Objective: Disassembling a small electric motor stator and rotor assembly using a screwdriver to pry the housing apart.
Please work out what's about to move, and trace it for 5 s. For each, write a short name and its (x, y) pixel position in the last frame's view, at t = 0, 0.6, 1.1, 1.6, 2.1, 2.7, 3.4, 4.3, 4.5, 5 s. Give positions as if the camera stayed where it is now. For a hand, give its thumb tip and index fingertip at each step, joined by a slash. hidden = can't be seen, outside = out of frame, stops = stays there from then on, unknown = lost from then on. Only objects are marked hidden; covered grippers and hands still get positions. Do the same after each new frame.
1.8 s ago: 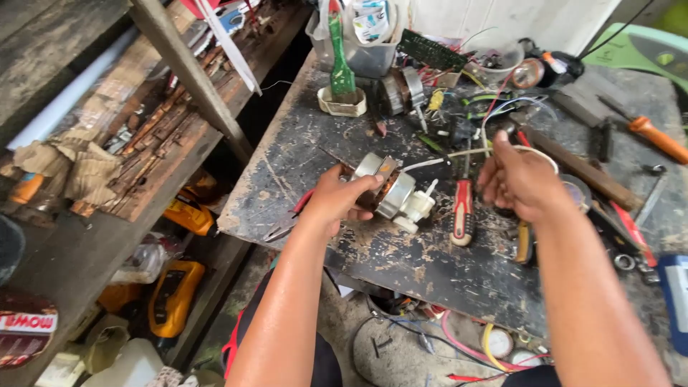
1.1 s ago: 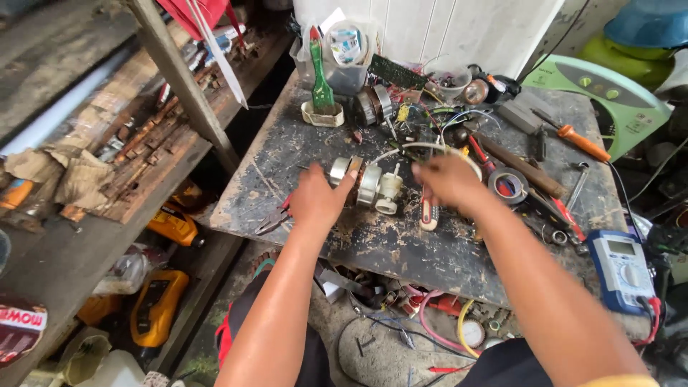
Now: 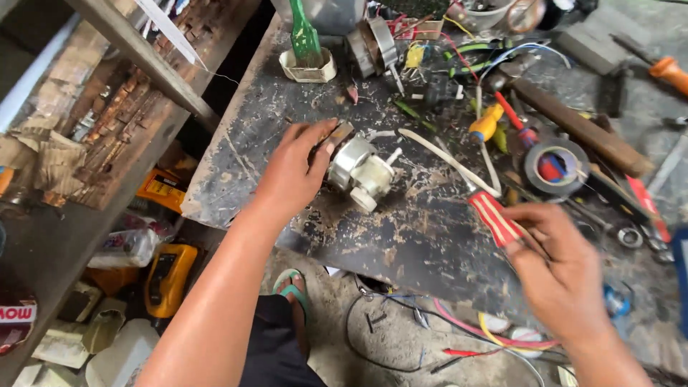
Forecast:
silver electric motor: (342, 154) (344, 150) (337, 146) (341, 145) (343, 143) (356, 142) (346, 148) (336, 142) stops
white plastic gearbox: (372, 180) (371, 178) (361, 178) (357, 176) (359, 174) (378, 176) (376, 173) (362, 166) stops
stars-and-stripes screwdriver: (493, 217) (474, 244) (456, 244) (425, 228) (425, 226) (432, 231) (470, 192) (443, 178) (441, 183) (432, 189)
left hand: (326, 148)/(335, 122) (350, 167)/(354, 128) (345, 157)/(341, 126) (342, 154)/(338, 126) (342, 152)/(338, 126) (367, 155)/(364, 130) (361, 153)/(359, 123) (341, 144)/(348, 120) (345, 148)/(348, 123) (345, 152)/(347, 126)
right hand: (512, 243)/(503, 217) (475, 248)/(479, 217) (476, 238)/(471, 210) (456, 217)/(452, 192) (454, 214)/(450, 190) (451, 223)/(438, 233) (458, 207)/(465, 179) (465, 203)/(469, 182) (470, 201)/(474, 187) (473, 195)/(478, 188)

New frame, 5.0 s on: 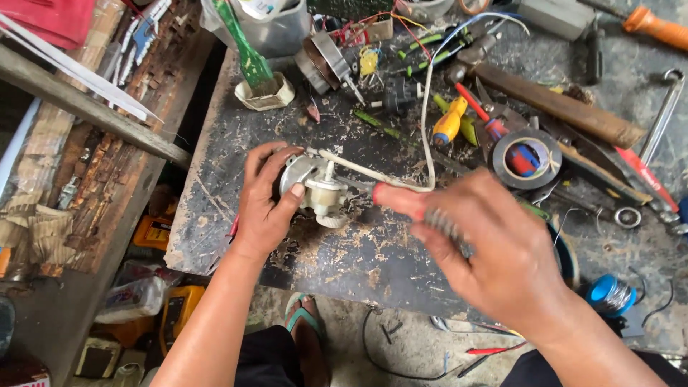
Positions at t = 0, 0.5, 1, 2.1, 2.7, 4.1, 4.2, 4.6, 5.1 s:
stars-and-stripes screwdriver: (404, 201) (406, 200) (400, 203) (406, 201) (409, 201) (419, 203) (427, 203) (446, 211) (408, 219)
right hand: (425, 216)/(428, 208) (428, 228)/(447, 186) (425, 242)/(415, 224) (431, 235)/(421, 226) (440, 233)/(427, 221) (442, 222)/(451, 205) (451, 224)/(469, 205) (476, 225)/(491, 210) (423, 239)/(425, 221)

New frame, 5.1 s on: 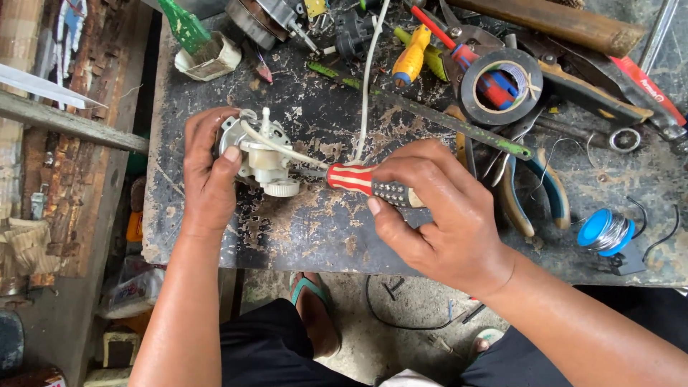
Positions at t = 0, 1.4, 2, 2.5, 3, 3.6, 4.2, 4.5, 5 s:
silver electric motor: (239, 142) (236, 142) (241, 142) (250, 146) (253, 145) (248, 150) stops
white plastic gearbox: (270, 162) (270, 162) (277, 160) (292, 163) stops
stars-and-stripes screwdriver: (355, 180) (350, 196) (369, 202) (380, 200) (350, 206) (374, 200) (359, 208) (345, 213) (343, 214)
left hand: (233, 148)/(238, 114) (232, 148)/(241, 116) (239, 146)/(242, 117) (257, 152)/(254, 119) (260, 150)/(254, 110) (259, 154)/(254, 116) stops
right hand: (375, 200)/(374, 179) (372, 223)/(376, 199) (389, 224)/(397, 196) (404, 206)/(408, 183) (402, 218)/(415, 184) (427, 195)/(428, 166) (406, 220)/(424, 174) (396, 224)/(415, 183) (399, 225)/(407, 190)

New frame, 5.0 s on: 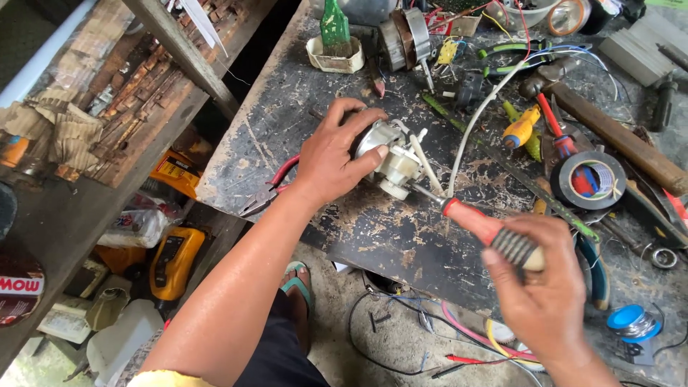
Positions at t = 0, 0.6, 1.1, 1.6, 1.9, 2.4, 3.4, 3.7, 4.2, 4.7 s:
silver electric motor: (372, 142) (373, 141) (371, 138) (372, 137) (374, 136) (379, 136) (380, 136) (376, 134) (381, 127) (379, 117)
white plastic gearbox: (399, 169) (399, 168) (399, 166) (396, 167) (399, 167) (408, 165) (409, 161) (424, 167) (453, 183) (455, 187)
stars-and-stripes screwdriver: (474, 221) (489, 221) (578, 209) (540, 217) (562, 221) (558, 192) (382, 155) stops
left hand: (382, 147)/(386, 118) (380, 146)/(384, 115) (383, 146)/(383, 119) (385, 150)/(380, 118) (385, 150)/(382, 119) (396, 144)/(394, 115) (397, 142)/(396, 113) (394, 136)/(393, 109) (403, 133)/(390, 110) (398, 122)/(387, 103)
right hand: (489, 252)/(510, 225) (488, 255)/(494, 239) (502, 254)/(512, 215) (485, 259)/(486, 240) (507, 261)/(498, 246) (486, 219)/(492, 208) (400, 185)/(426, 142) (413, 192)/(445, 151) (453, 211)/(476, 161) (455, 219)/(478, 160)

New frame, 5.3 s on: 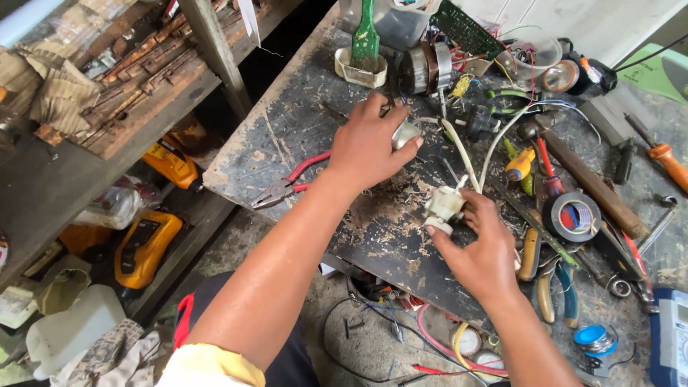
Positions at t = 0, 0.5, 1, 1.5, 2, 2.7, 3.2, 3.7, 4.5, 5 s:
white plastic gearbox: (444, 206) (460, 208) (430, 215) (429, 222) (421, 228) (416, 233) (418, 238) (426, 232) (426, 230) (435, 216)
left hand: (414, 141)/(403, 114) (429, 199)/(428, 183) (432, 234)/(430, 196) (427, 242)/(424, 207) (426, 254)/(425, 206) (414, 249)/(428, 215) (414, 255)/(421, 222) (421, 250)/(429, 212) (421, 248)/(429, 209) (429, 247)/(438, 185)
right hand: (434, 231)/(467, 191) (458, 235)/(496, 200) (473, 216)/(470, 198) (469, 211)/(464, 213) (447, 220)/(448, 220) (447, 239)/(450, 259) (452, 246)/(452, 264) (444, 237)/(452, 257) (451, 239)/(451, 258) (457, 214)/(452, 226)

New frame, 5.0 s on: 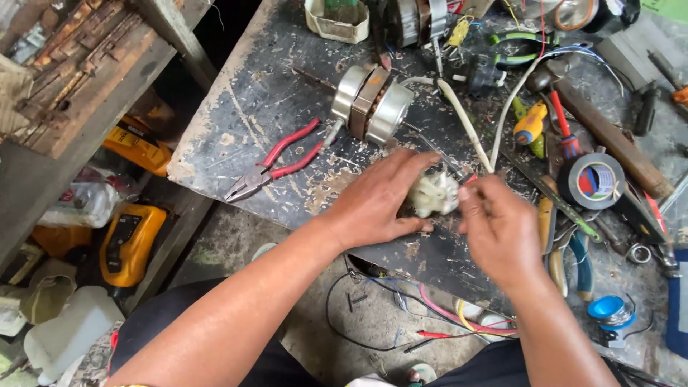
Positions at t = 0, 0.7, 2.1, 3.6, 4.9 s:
silver electric motor: (371, 104) (379, 106) (375, 112) (375, 117) (378, 119)
white plastic gearbox: (434, 193) (493, 157) stops
left hand: (429, 231)/(437, 159) (389, 131)/(398, 83) (379, 152)/(399, 85) (362, 113)/(388, 84) (363, 143)/(385, 75)
right hand: (460, 191)/(454, 204) (516, 161)/(543, 154) (400, 145)/(416, 135) (366, 149)/(401, 97) (377, 149)/(402, 92)

